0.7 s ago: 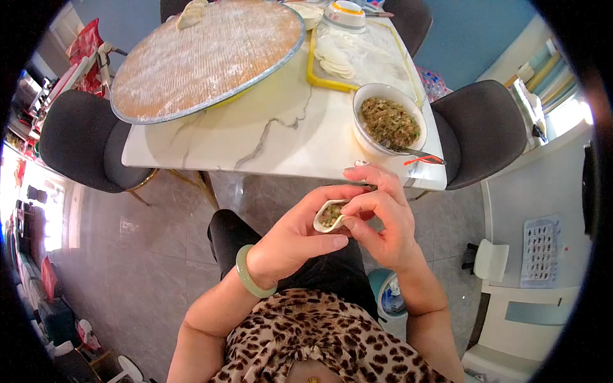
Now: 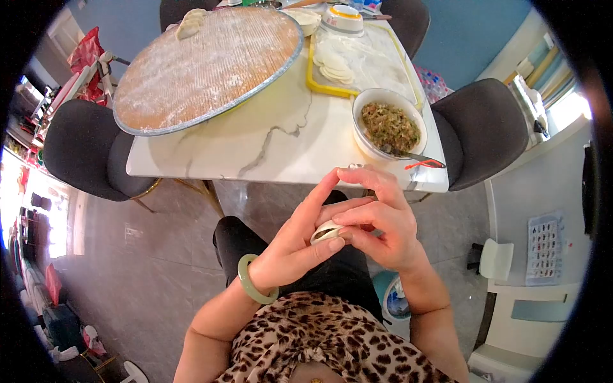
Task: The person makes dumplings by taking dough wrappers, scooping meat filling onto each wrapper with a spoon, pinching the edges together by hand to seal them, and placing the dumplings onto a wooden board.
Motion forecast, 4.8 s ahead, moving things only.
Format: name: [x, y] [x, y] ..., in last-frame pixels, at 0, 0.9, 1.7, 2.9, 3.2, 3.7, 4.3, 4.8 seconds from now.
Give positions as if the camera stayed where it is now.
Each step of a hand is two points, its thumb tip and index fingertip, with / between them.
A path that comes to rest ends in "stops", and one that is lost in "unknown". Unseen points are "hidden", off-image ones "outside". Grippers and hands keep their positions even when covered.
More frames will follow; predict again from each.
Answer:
filled dumpling wrapper: [327, 232] [297, 214] [281, 210] [283, 211] [295, 220] [297, 229] [305, 231] [307, 224]
left hand: [334, 224]/[328, 152] [299, 213]/[310, 194] [283, 204]/[295, 190] [267, 208]/[269, 182] [284, 217]/[280, 190] [288, 224]/[287, 197] [294, 227]/[294, 201] [304, 214]/[304, 191]
right hand: [333, 216]/[335, 201] [285, 215]/[272, 181] [268, 210]/[253, 182] [281, 217]/[276, 163] [298, 209]/[287, 171] [298, 227]/[281, 171] [296, 225]/[276, 182] [314, 198]/[285, 159]

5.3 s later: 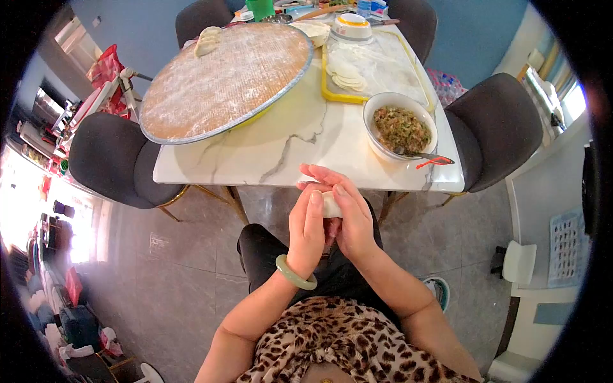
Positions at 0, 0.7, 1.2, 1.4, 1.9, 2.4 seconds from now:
filled dumpling wrapper: [329, 205] [329, 213] [326, 207] [327, 217] [317, 203] [338, 185]
left hand: [306, 175]/[330, 183] [309, 180]/[326, 183] [298, 175]/[317, 182] [302, 181]/[319, 188] [289, 169]/[321, 181] [294, 146]/[304, 149]
right hand: [331, 170]/[305, 153] [320, 180]/[295, 176] [323, 174]/[297, 169] [319, 182]/[296, 177] [336, 173]/[326, 162] [327, 168]/[320, 161]

